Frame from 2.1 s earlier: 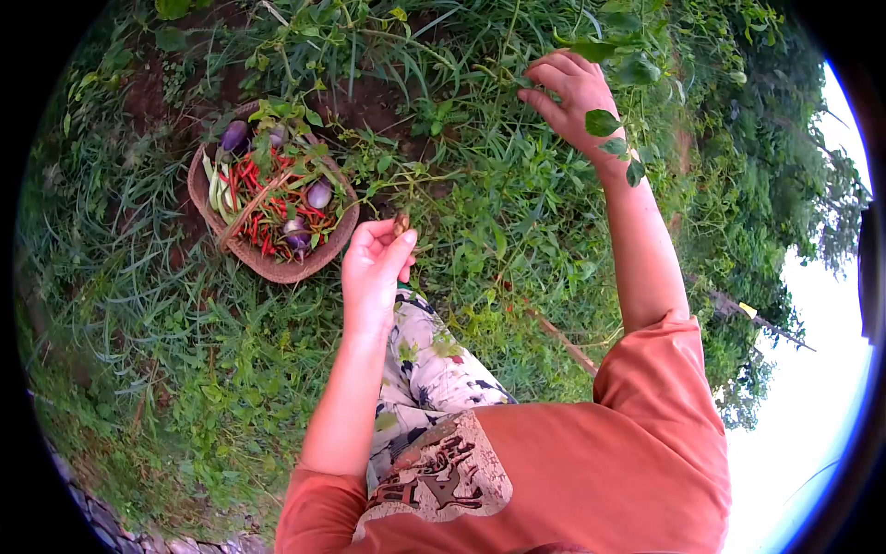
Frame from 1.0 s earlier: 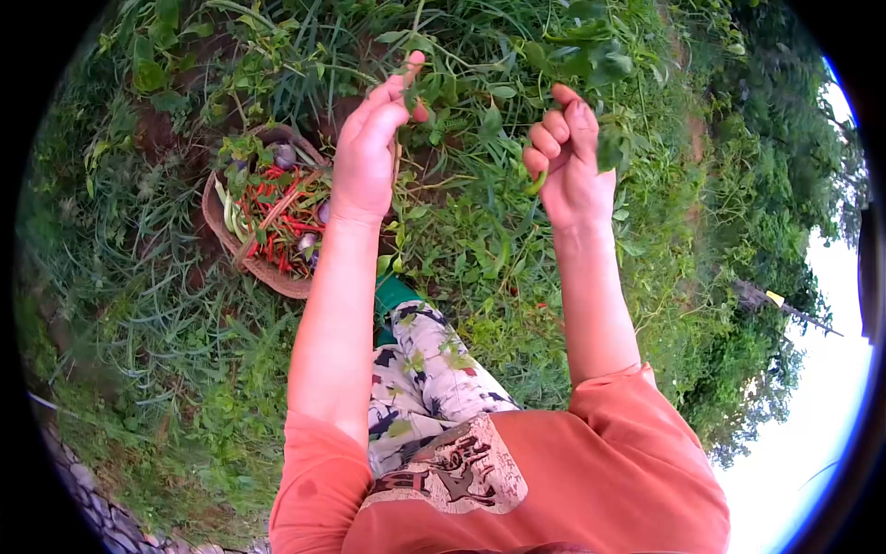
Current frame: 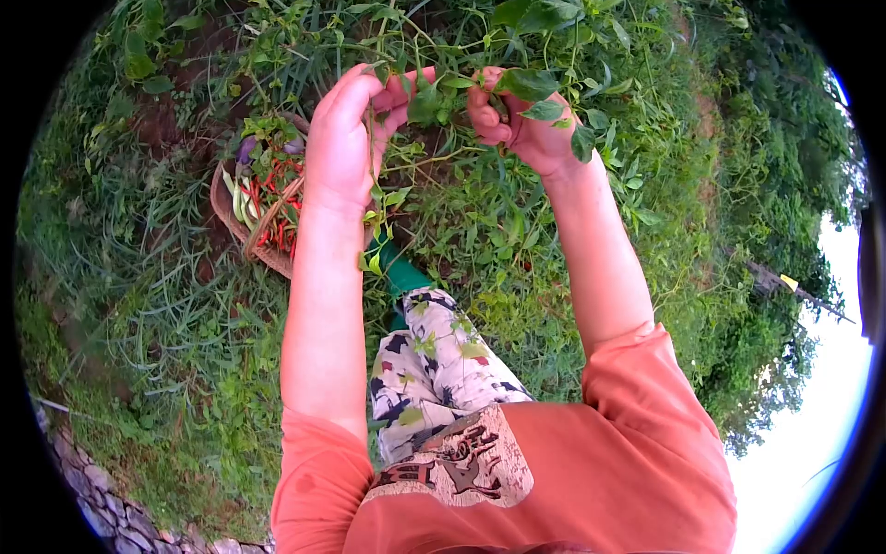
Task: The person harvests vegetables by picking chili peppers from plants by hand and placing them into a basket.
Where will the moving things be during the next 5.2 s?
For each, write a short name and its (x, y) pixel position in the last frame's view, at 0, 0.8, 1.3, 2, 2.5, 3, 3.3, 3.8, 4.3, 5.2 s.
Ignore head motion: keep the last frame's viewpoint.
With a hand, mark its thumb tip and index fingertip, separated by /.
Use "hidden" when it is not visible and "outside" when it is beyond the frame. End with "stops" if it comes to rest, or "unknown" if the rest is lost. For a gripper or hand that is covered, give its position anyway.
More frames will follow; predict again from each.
small green chili peppers: (498, 108) (478, 126) hidden hidden (442, 272) (287, 263) hidden hidden hidden hidden
left hand: (370, 76)/(395, 81) (353, 72)/(377, 60) (372, 73)/(397, 73) (399, 77)/(412, 85) (287, 200)/(302, 192) (267, 266)/(274, 257) (286, 258)/(294, 249) (281, 218)/(287, 210) (286, 234)/(292, 226) (376, 337)/(383, 328)
right hand: (503, 66)/(480, 82) (504, 88)/(475, 77) (450, 68)/(435, 56) (458, 49)/(446, 49) (430, 249)/(418, 232) (300, 263)/(296, 245) outside outside outside (301, 262)/(305, 239)

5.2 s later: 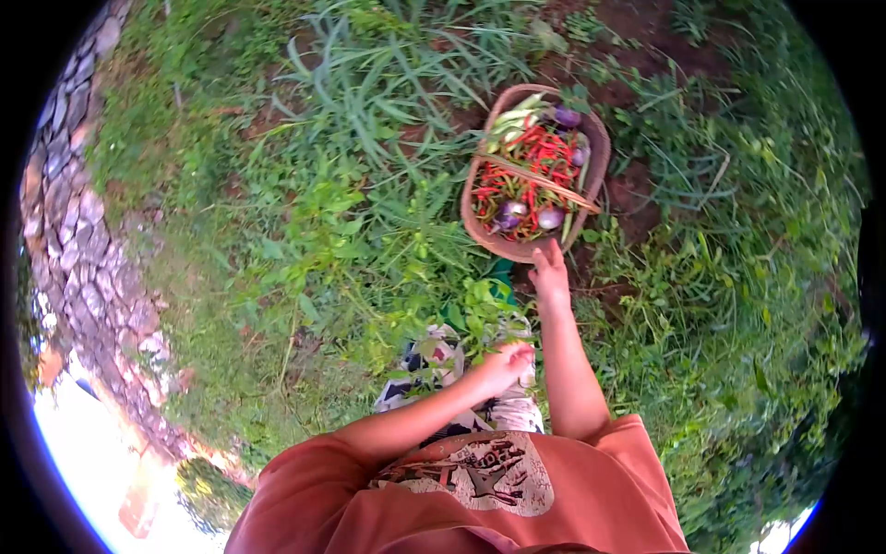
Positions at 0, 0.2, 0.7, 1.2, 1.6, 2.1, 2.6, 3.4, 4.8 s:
wicker basket of vegetables: (534, 173) (534, 173) (533, 173) (574, 113) (640, 9) outside outside stops
left hand: (530, 358)/(531, 355) (533, 387)/(536, 383) (535, 384)/(552, 372) (562, 383)/(595, 363) (588, 128)/(609, 133) outside unknown
right hand: (539, 248)/(550, 237) (538, 207)/(557, 183) (532, 194)/(542, 190) (598, 74)/(613, 78) outside outside unknown

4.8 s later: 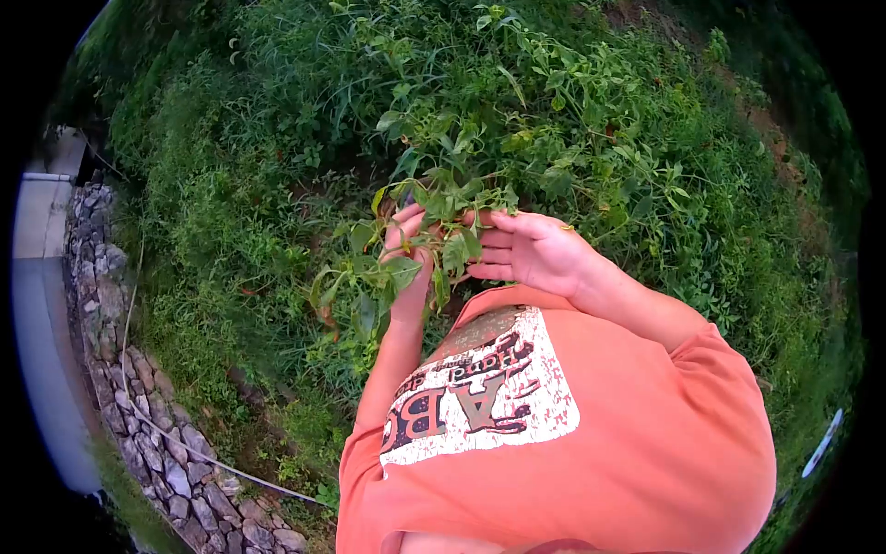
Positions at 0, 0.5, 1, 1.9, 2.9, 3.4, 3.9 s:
leafy chili plant branch: (422, 235) (456, 277) (437, 268) (380, 213) (381, 176) (381, 157) (396, 129)
left hand: (435, 230)/(429, 212) (454, 255)/(454, 246) (451, 241)/(447, 233) (378, 234)/(372, 218) (417, 193)/(401, 174) (416, 181)/(400, 165) (427, 151)/(420, 143)
right hand: (500, 210)/(469, 218) (503, 239)/(507, 249) (501, 238)/(518, 249) (631, 128)/(615, 115) (627, 129)/(632, 129) (611, 110)/(615, 104) (508, 198)/(499, 205)

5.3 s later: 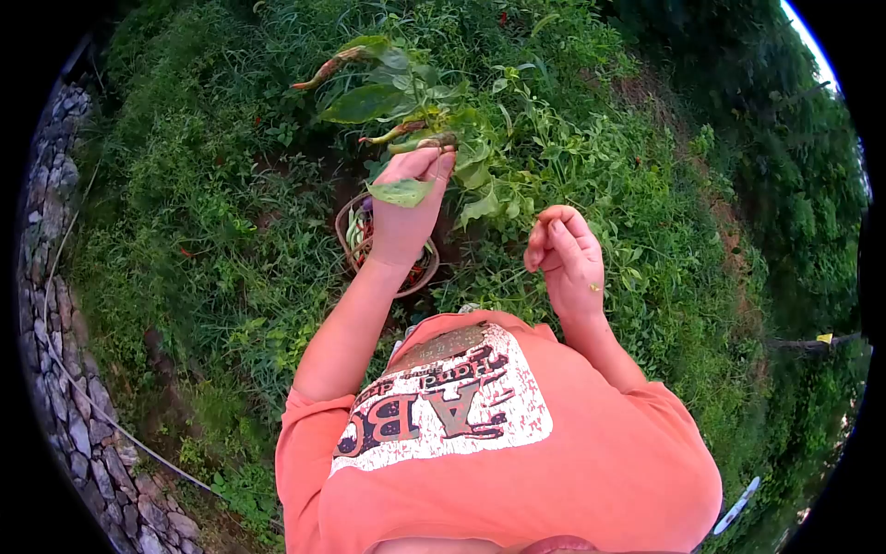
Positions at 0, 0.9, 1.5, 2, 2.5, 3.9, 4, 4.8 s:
red chili peppers: (543, 256) (517, 230) (518, 248) (472, 289) hidden hidden hidden hidden
long withered chili pepper: (327, 68) (327, 68) (327, 68) (327, 68) (327, 68) (327, 68) (327, 68) (495, 181)
leafy chili plant branch: (436, 132) (451, 151) (442, 148) (418, 123) (397, 142) (495, 227) (488, 233) (503, 217)
left hand: (447, 161)/(444, 150) (455, 185)/(452, 171) (445, 190)/(444, 168) (427, 159)/(422, 153) (411, 171)/(409, 161) (467, 225)/(476, 204) (468, 228)/(475, 204) (476, 225)/(486, 196)
right hand: (553, 226)/(543, 219) (533, 203)/(517, 210) (514, 219)/(506, 223) (466, 270)/(452, 265) (414, 286)/(407, 289) (527, 259)/(537, 274) (523, 261)/(524, 275) (529, 221)/(548, 195)

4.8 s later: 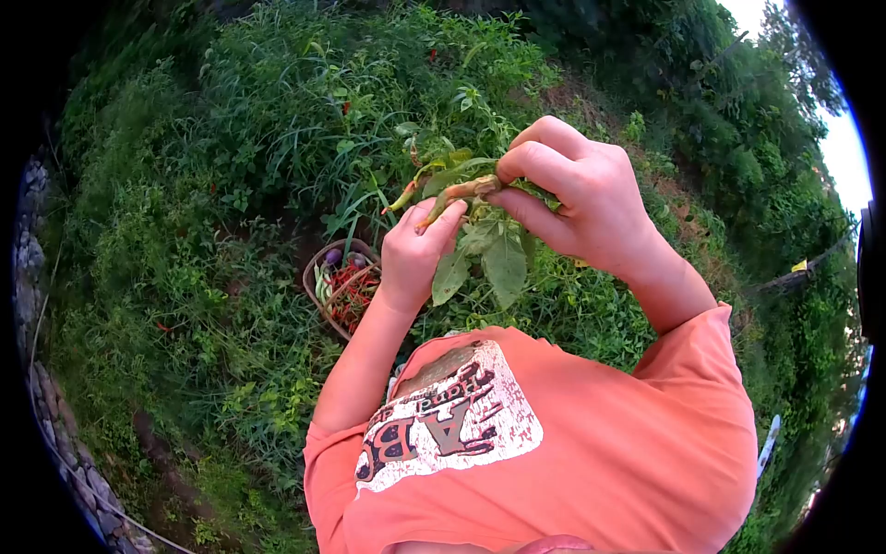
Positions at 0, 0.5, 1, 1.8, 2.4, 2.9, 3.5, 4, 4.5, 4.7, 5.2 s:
long withered chili pepper: (461, 193) (587, 138) (782, 132) (650, 116) (606, 117) (567, 159) (459, 268) hidden hidden hidden hidden
withered yellow-green chili pepper: (403, 197) (403, 197) (403, 197) (448, 225) (598, 84) (566, 134) (487, 283) hidden hidden hidden hidden
leafy chili plant branch: (473, 222) (479, 212) (493, 239) (531, 260) (451, 235) (323, 228) (323, 220) hidden hidden hidden hidden
left hand: (451, 234)/(456, 206) (449, 234)/(453, 211) (467, 256)/(476, 234) (480, 266)/(490, 243) (446, 240)/(449, 224) (347, 224)/(339, 216) (329, 221)/(320, 214) (346, 187)/(351, 183) (297, 249)/(306, 253) (278, 322)/(281, 318) (332, 406)/(335, 399)
right hand: (505, 201)/(515, 177) (526, 167)/(527, 153) (740, 131)/(728, 84) (497, 209)/(495, 184) (583, 113)/(564, 123) (579, 164)/(556, 155) (533, 287)/(540, 276) (727, 409)/(740, 404) (345, 328)/(330, 323) (292, 375)/(281, 374) (334, 319)/(337, 318)

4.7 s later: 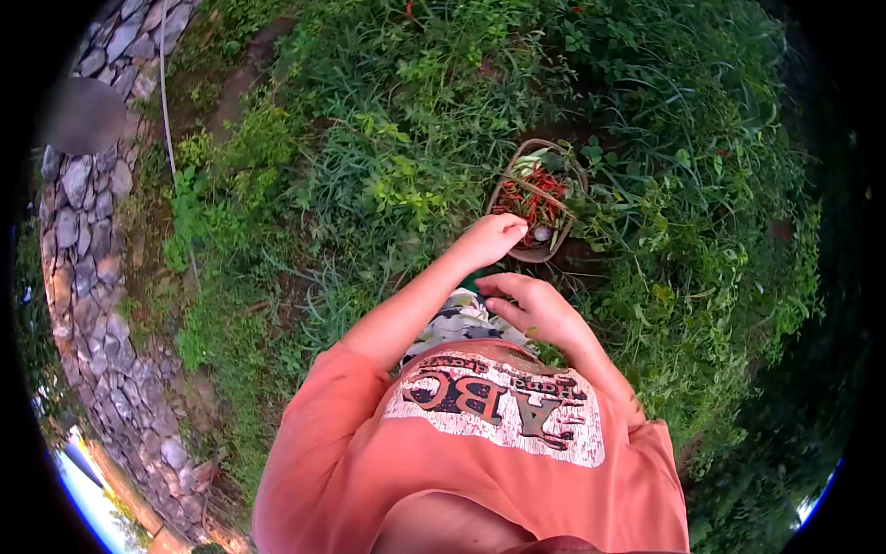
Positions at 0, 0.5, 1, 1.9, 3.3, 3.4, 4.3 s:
wicker basket of vegetables: (537, 201) (537, 201) (538, 203) (579, 121) (582, 73) stops
left hand: (524, 230)/(523, 224) (437, 299)/(444, 295) (481, 307)/(485, 308) (511, 220)/(512, 222) outside/(413, 6) outside/(414, 8) (440, 7)/(429, 14)
right hand: (493, 306)/(483, 284) (515, 242)/(516, 242) (534, 203)/(540, 186) (600, 107)/(602, 109) (590, 81)/(585, 80) (570, 66)/(565, 66) (484, 33)/(477, 30)

